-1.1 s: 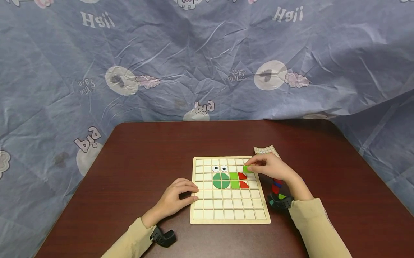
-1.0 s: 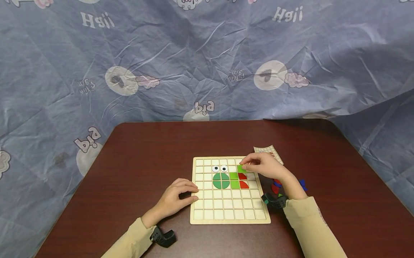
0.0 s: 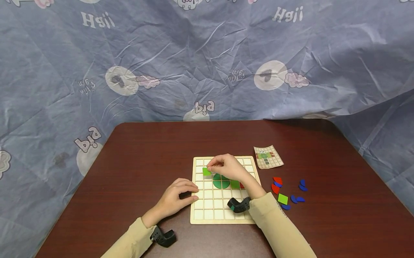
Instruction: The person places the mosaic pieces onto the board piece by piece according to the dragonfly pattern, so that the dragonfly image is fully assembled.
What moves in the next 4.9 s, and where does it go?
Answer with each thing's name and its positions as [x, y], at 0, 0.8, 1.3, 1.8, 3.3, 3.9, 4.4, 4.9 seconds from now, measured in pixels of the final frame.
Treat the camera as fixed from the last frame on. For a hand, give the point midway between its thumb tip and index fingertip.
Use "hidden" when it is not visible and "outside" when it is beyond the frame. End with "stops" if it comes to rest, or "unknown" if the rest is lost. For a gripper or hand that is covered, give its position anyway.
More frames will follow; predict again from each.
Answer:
red quarter-circle tile: [278, 180] [278, 180] [278, 180] [278, 180] [278, 179] [267, 168] [247, 164] [224, 164]
right hand: [213, 169] [213, 174] [223, 168] [251, 159] [282, 181] [270, 171] [252, 162] [231, 162]

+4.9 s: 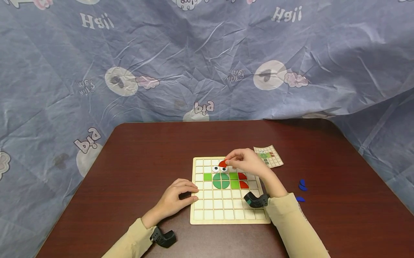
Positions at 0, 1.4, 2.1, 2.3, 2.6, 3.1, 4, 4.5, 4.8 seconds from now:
red quarter-circle tile: [223, 164] [199, 178] stops
red quarter-circle tile: [275, 189] [275, 189] [275, 189] [275, 189] [275, 189] [275, 189] [274, 188] [273, 185] [269, 179]
right hand: [230, 162] [205, 174] [217, 166] [228, 165] [245, 167] [268, 175] [278, 190] [278, 187] [270, 180]

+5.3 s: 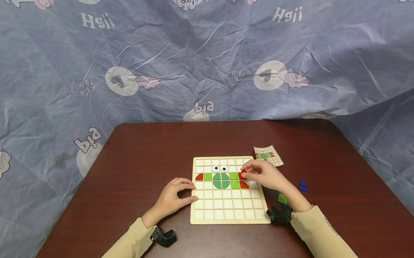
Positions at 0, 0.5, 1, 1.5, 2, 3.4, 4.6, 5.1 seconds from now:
red quarter-circle tile: [243, 174] [215, 178] [202, 180] [199, 185] stops
right hand: [247, 174] [219, 177] [207, 177] [205, 183] [205, 183] [267, 180] [283, 196] [283, 195]

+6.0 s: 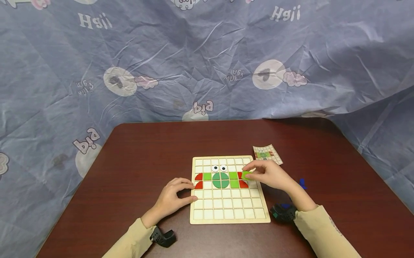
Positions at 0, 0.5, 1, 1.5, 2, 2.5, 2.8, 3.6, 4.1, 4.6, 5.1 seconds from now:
light green square tile: [246, 175] [218, 177] [209, 182] stops
right hand: [249, 174] [222, 175] [212, 181] [211, 183] [213, 182] [241, 175] [256, 174] [272, 176] [272, 179] [274, 179] [275, 181]

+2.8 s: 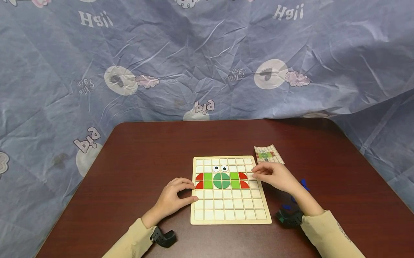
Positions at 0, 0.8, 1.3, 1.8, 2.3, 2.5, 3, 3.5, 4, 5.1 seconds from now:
blue semicircle tile: hidden hidden [272, 180] [272, 179] [273, 179] [272, 179] [257, 175] [230, 181] [220, 194] [220, 194]
right hand: [258, 174] [274, 177] [274, 180] [276, 180] [277, 181] [275, 181] [261, 175] [236, 180] [224, 191] [229, 190]

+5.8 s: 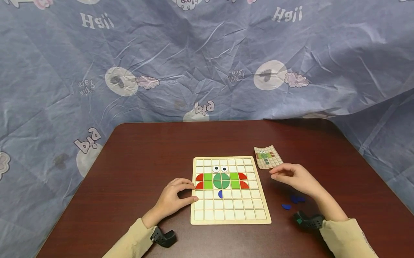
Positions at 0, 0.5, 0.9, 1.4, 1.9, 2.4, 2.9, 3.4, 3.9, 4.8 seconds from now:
blue semicircle tile: [303, 183] [303, 183] [303, 183] [303, 183] [303, 182] [303, 181] [304, 180] [295, 173] [269, 176] [229, 191]
right hand: [276, 176] [303, 174] [307, 177] [308, 177] [307, 178] [307, 179] [306, 179] [295, 173] [271, 178] [233, 189]

